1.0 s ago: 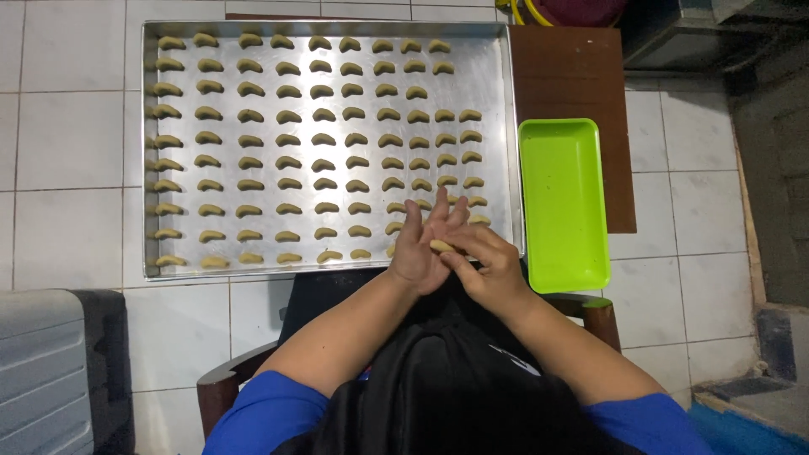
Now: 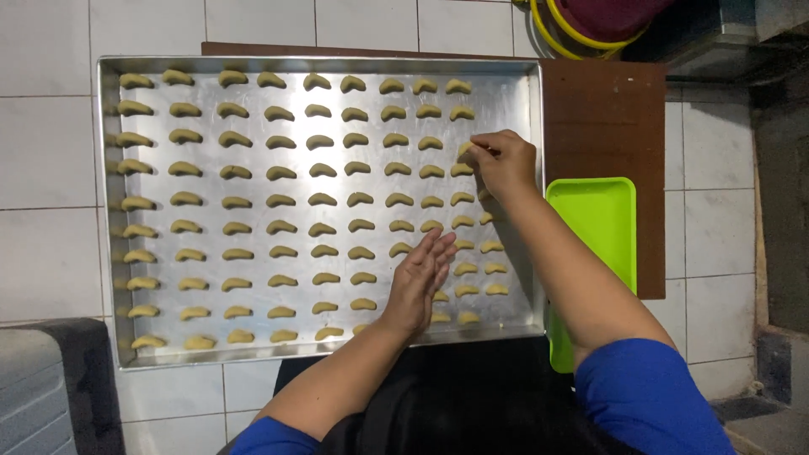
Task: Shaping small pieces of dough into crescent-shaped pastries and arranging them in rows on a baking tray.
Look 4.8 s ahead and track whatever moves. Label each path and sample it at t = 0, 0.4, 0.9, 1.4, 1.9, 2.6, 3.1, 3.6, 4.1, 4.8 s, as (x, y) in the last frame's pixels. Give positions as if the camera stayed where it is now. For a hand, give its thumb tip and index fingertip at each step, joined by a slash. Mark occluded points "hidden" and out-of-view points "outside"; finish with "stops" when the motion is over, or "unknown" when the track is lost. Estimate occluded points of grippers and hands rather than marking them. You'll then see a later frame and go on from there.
lime green plastic container: (594, 263) (594, 263) (594, 263) (594, 263) (594, 263) (593, 250) (585, 246) (593, 248) (598, 260) (614, 226)
left hand: (431, 253)/(436, 228) (437, 254)/(436, 226) (441, 256)/(437, 227) (433, 254)/(429, 226) (395, 293)/(386, 263) (331, 313)/(321, 290) (359, 295)/(350, 272) (369, 291)/(365, 271) (323, 301)/(314, 277) (267, 338)/(273, 336)
right hand: (473, 146)/(473, 136) (466, 141)/(466, 130) (464, 145)/(458, 135) (492, 173)/(494, 148) (591, 294)/(589, 283) (545, 317)/(554, 299) (571, 239)/(568, 218) (561, 266)/(554, 253) (551, 272)/(565, 258) (528, 275)/(544, 266)

